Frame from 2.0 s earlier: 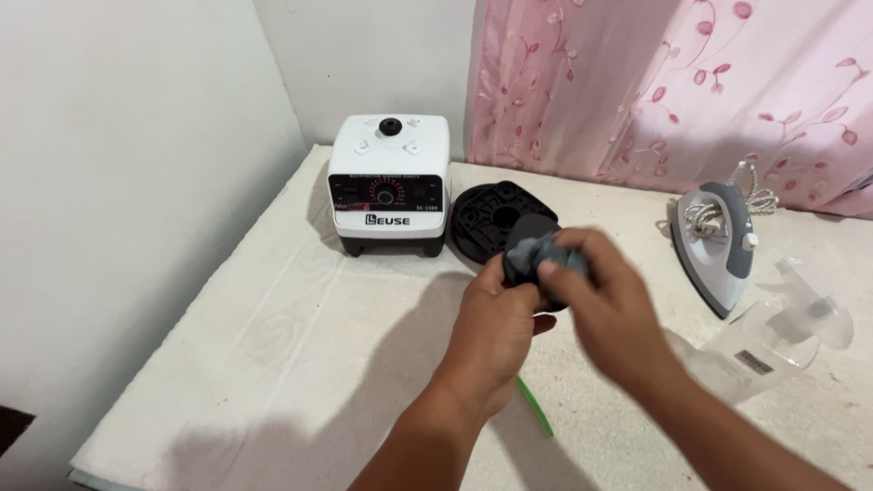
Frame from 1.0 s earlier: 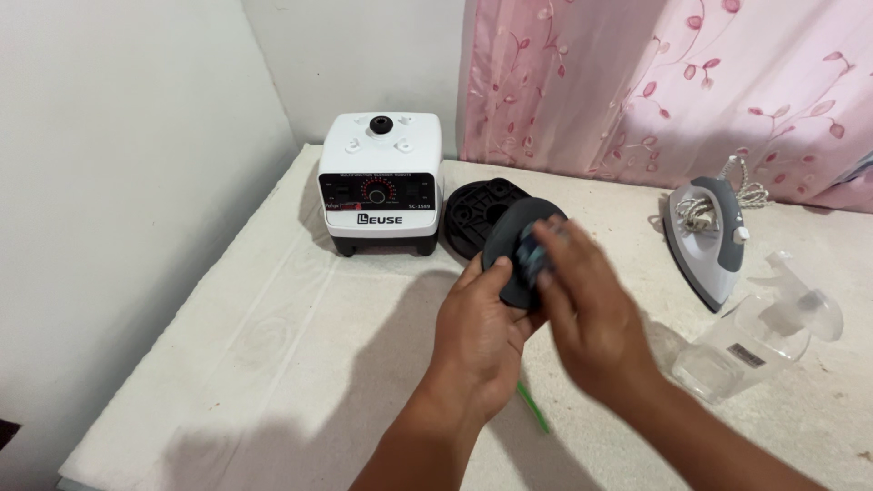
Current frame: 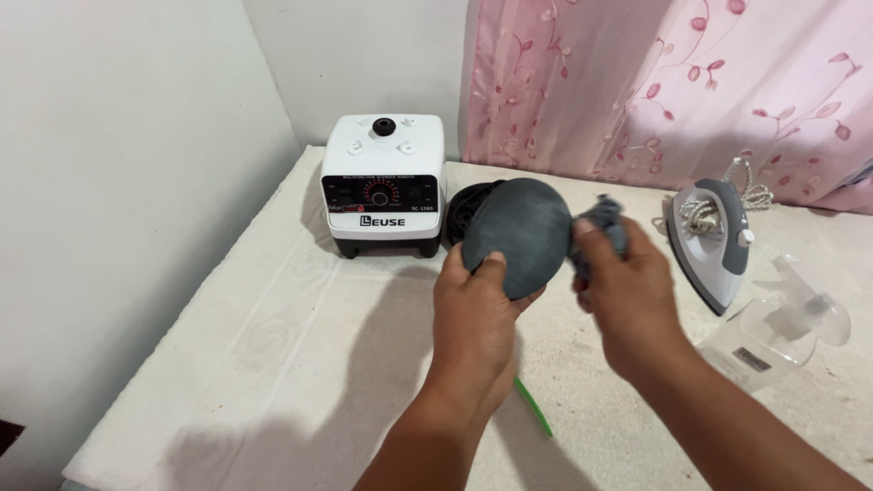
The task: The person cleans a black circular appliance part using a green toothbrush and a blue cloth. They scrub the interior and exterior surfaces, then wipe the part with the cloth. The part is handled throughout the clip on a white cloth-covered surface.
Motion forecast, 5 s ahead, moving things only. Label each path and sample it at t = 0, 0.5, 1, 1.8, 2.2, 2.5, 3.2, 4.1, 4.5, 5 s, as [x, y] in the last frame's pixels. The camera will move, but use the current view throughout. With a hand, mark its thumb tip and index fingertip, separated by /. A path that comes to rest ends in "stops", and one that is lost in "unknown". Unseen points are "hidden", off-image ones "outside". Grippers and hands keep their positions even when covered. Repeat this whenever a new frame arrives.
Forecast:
black oval cover: [517, 237] [522, 280] [519, 268] [542, 276] [537, 269] [547, 307] [570, 349] [548, 342] [522, 324] [509, 316]
blue cloth: [600, 232] [530, 245] [527, 229] [583, 231] [536, 259] [587, 276] [616, 297] [540, 300] [522, 283] [524, 284]
black square blender pad: [472, 209] [472, 209] [472, 209] [472, 209] [472, 209] [472, 209] [472, 209] [472, 209] [472, 209] [507, 225]
left hand: [494, 249]/[504, 235] [521, 262]/[542, 259] [544, 298]/[557, 250] [533, 305]/[549, 274] [501, 270]/[535, 269] [514, 299]/[537, 311] [544, 341]/[542, 328] [516, 330]/[509, 318] [480, 307]/[489, 293] [479, 255]/[493, 289]
right hand: [580, 225]/[577, 232] [533, 263]/[523, 208] [541, 262]/[527, 213] [583, 238]/[584, 212] [527, 308]/[527, 256] [584, 277]/[583, 260] [623, 286]/[618, 273] [544, 288]/[527, 247] [524, 266]/[512, 240] [527, 278]/[518, 253]

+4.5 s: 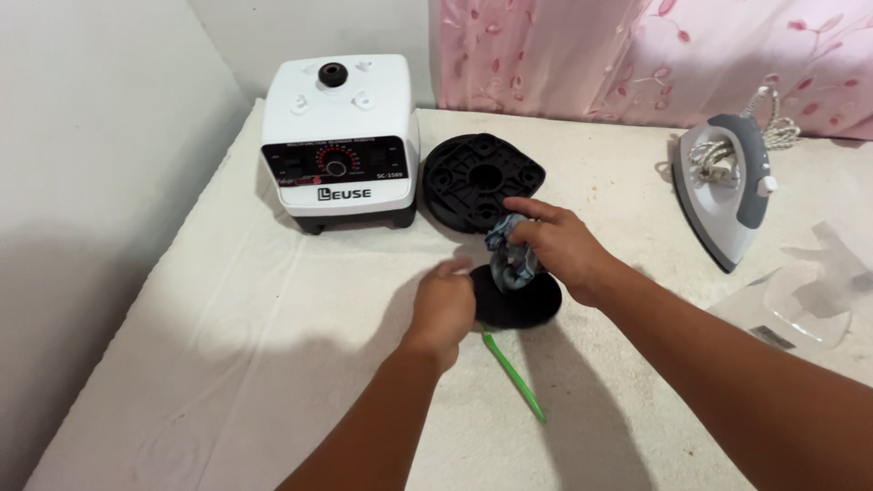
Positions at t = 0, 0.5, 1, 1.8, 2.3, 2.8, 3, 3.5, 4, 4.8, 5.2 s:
black oval cover: [514, 297] [498, 292] [447, 303] [361, 146] [372, 155] [399, 277] [385, 307] [421, 302] [385, 312] [366, 309] [366, 309]
blue cloth: [511, 254] [500, 298] [425, 399] [282, 274] [331, 262] [434, 316] [413, 343] [395, 305] [476, 291] [539, 259] [544, 260]
black square blender pad: [486, 177] [484, 211] [409, 192] [307, 74] [315, 83] stops
round black robot vacuum: [472, 207] [472, 207] [472, 207] [472, 207] [472, 207] [472, 207] [472, 207] [472, 207] [472, 207] [472, 207] [488, 164]
left hand: [466, 283]/[476, 264] [459, 227]/[479, 261] [410, 246]/[425, 254] [317, 107]/[327, 139] [326, 110]/[347, 144] [370, 276]/[367, 259] [350, 304]/[337, 275] [395, 290]/[409, 275] [356, 302]/[350, 274] [465, 239]/[470, 195] [485, 229]/[472, 199]
right hand: [513, 235]/[499, 203] [516, 255]/[505, 223] [484, 274]/[458, 224] [422, 222]/[401, 171] [438, 237]/[425, 197] [477, 290]/[458, 262] [447, 307]/[431, 272] [453, 298]/[443, 265] [521, 274]/[522, 246] [533, 285]/[550, 265] [535, 285]/[549, 263]

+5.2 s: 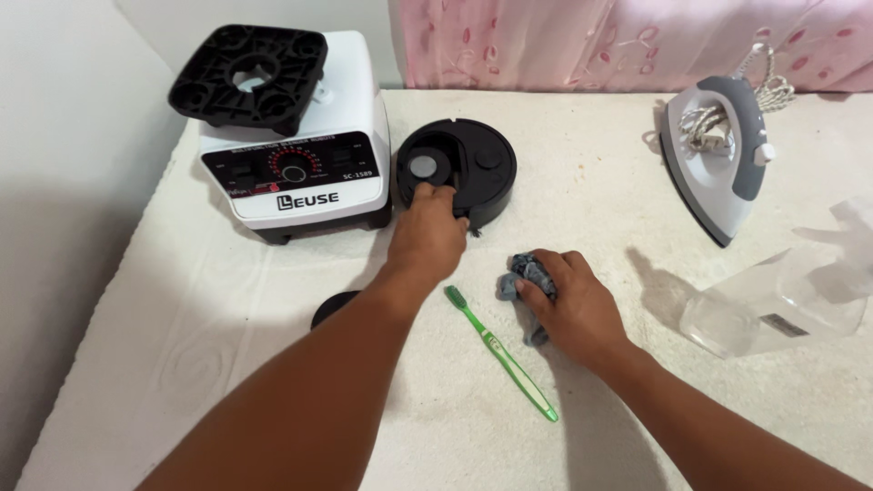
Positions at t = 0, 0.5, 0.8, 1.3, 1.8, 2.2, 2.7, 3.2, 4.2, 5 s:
blue cloth: [527, 284] [588, 328] outside stops
round black robot vacuum: [456, 170] [480, 211] [496, 245] [521, 296] [447, 305] [417, 309] [399, 279] [436, 272] [442, 221] [453, 208]
green toothbrush: [499, 351] [499, 351] [499, 351] [499, 351] [499, 351] [505, 352] [588, 274] [538, 273] [517, 163] [528, 149]
small round filter with black rim: [423, 166] [437, 206] [454, 250] [492, 327] [451, 333] [429, 336] [421, 311] [460, 310] [479, 273] [492, 265]
left hand: [464, 224]/[448, 192] [493, 281]/[472, 240] [529, 317]/[499, 274] [456, 305]/[394, 288] [421, 335]/[397, 313] [402, 343]/[373, 322] [384, 323]/[354, 290] [420, 313]/[392, 284] [443, 277]/[394, 234] [462, 271]/[407, 220]
right hand: [521, 283]/[534, 257] [587, 280]/[601, 257] [553, 268]/[575, 246] [577, 289]/[584, 225] [563, 324]/[548, 284] [527, 396]/[525, 373] [625, 340]/[612, 325] [570, 349]/[560, 307] [526, 229]/[524, 217] [513, 238]/[516, 246]

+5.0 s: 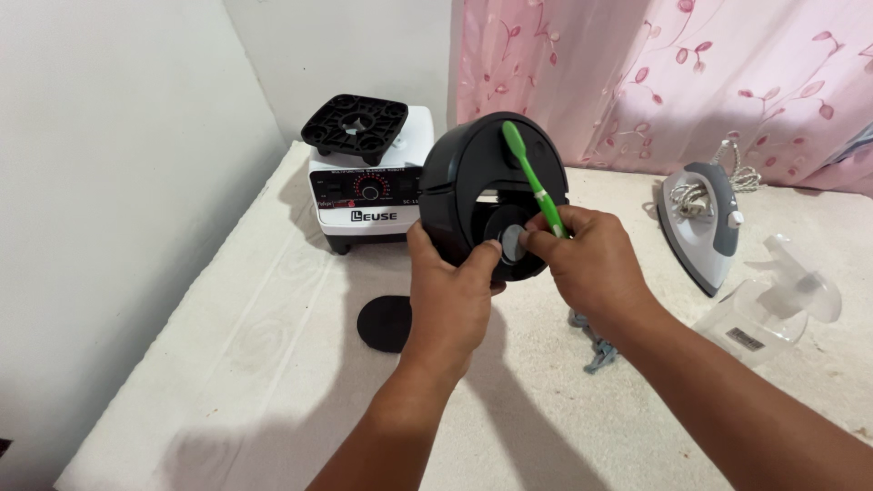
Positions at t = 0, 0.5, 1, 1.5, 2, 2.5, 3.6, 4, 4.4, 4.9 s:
round black robot vacuum: [492, 198] [488, 209] [419, 248] [377, 273] [383, 272] [460, 252] [477, 221] [477, 232] [485, 244] [500, 250]
green toothbrush: [539, 192] [540, 203] [523, 225] [499, 287] [500, 292] [522, 288] [546, 293] [539, 296] [550, 275] [532, 269]
small round filter with black rim: [513, 243] [516, 251] [504, 268] [490, 319] [453, 325] stops
left hand: [493, 243]/[456, 217] [487, 249]/[457, 231] [416, 284]/[388, 270] [375, 306]/[348, 294] [378, 302]/[356, 293] [452, 287]/[431, 274] [453, 253]/[440, 239] [440, 236]/[442, 247] [448, 228]/[445, 253] [463, 239]/[459, 249]
right hand: [527, 236]/[528, 245] [533, 245]/[535, 256] [519, 261]/[514, 267] [501, 313]/[506, 315] [499, 311]/[501, 316] [536, 300]/[534, 282] [569, 310]/[557, 291] [561, 306]/[552, 299] [564, 290]/[564, 291] [538, 278]/[547, 271]

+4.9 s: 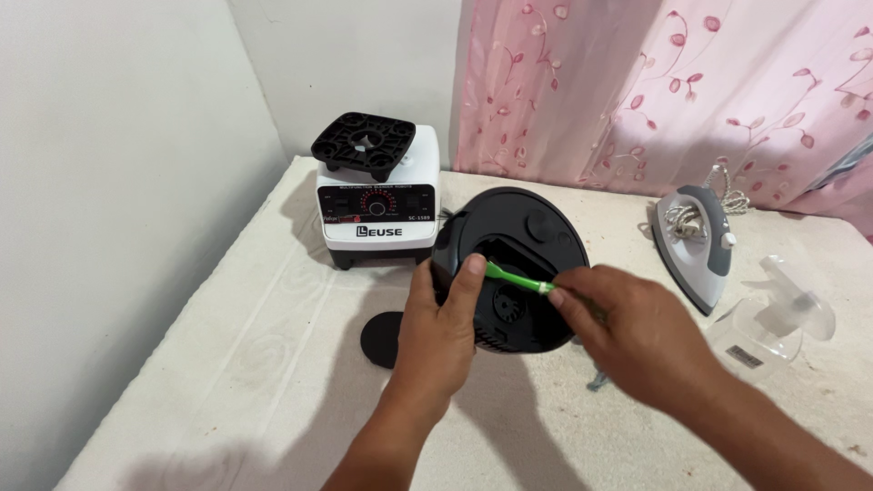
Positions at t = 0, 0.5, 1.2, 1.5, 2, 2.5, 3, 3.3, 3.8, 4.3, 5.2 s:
round black robot vacuum: [510, 269] [511, 269] [509, 283] [518, 277] [498, 259] [495, 260] [479, 244] [503, 240] [498, 248] [491, 250] [497, 263]
green toothbrush: [544, 288] [547, 281] [548, 287] [556, 276] [529, 303] [540, 295] [570, 305] [532, 307] [537, 308] [584, 285] [586, 295]
left hand: [477, 259]/[468, 267] [483, 262]/[462, 257] [467, 263]/[457, 278] [468, 258]/[461, 272] [460, 255]/[449, 273] [452, 250]/[448, 276] [430, 245]/[435, 255] [453, 251]/[449, 249] [451, 252]/[440, 253] [468, 247]/[442, 238] [466, 249]/[454, 247]
right hand: [549, 297]/[556, 289] [557, 287]/[567, 293] [555, 297]/[558, 282] [563, 287]/[574, 281] [538, 318]/[542, 302] [542, 304]/[544, 285] [584, 328]/[568, 302] [547, 326]/[532, 294] [553, 327]/[536, 295] [609, 307]/[587, 275] [606, 313]/[586, 287]

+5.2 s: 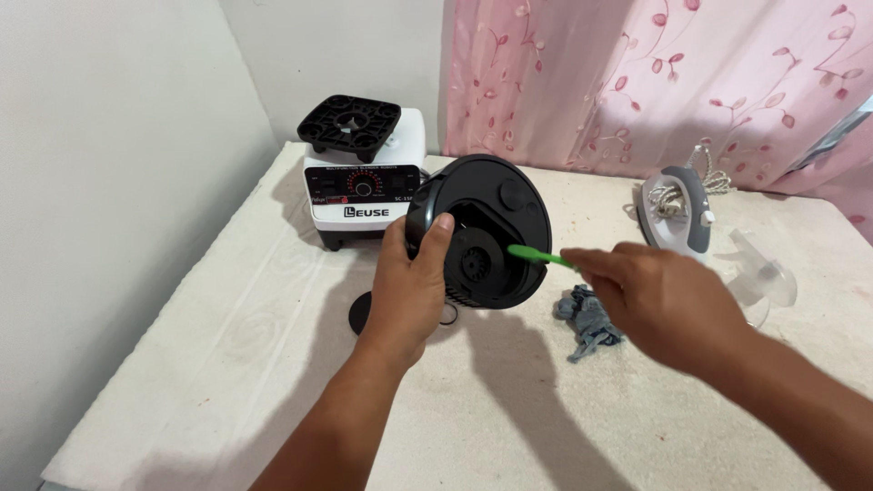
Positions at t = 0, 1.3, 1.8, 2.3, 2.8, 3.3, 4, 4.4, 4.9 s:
round black robot vacuum: [479, 232] [501, 246] [494, 253] [507, 234] [526, 239] [515, 226] [535, 217] [556, 201] [515, 218]
green toothbrush: [565, 262] [529, 285] [530, 293] [575, 258] [612, 240] [618, 266] [619, 304] [660, 245] [639, 264]
left hand: [447, 217]/[438, 218] [458, 232]/[452, 252] [459, 265]/[451, 267] [496, 269]/[476, 248] [495, 217]/[454, 216] [494, 210]/[466, 218] [516, 209]/[490, 199] [538, 190]/[501, 159] [482, 205]/[468, 217]
right hand: [583, 278]/[565, 255] [546, 304]/[536, 274] [547, 319]/[540, 294] [538, 286]/[563, 246] [589, 277]/[580, 223] [628, 290]/[625, 270] [635, 328]/[622, 301] [681, 256]/[656, 234] [653, 283]/[639, 258]

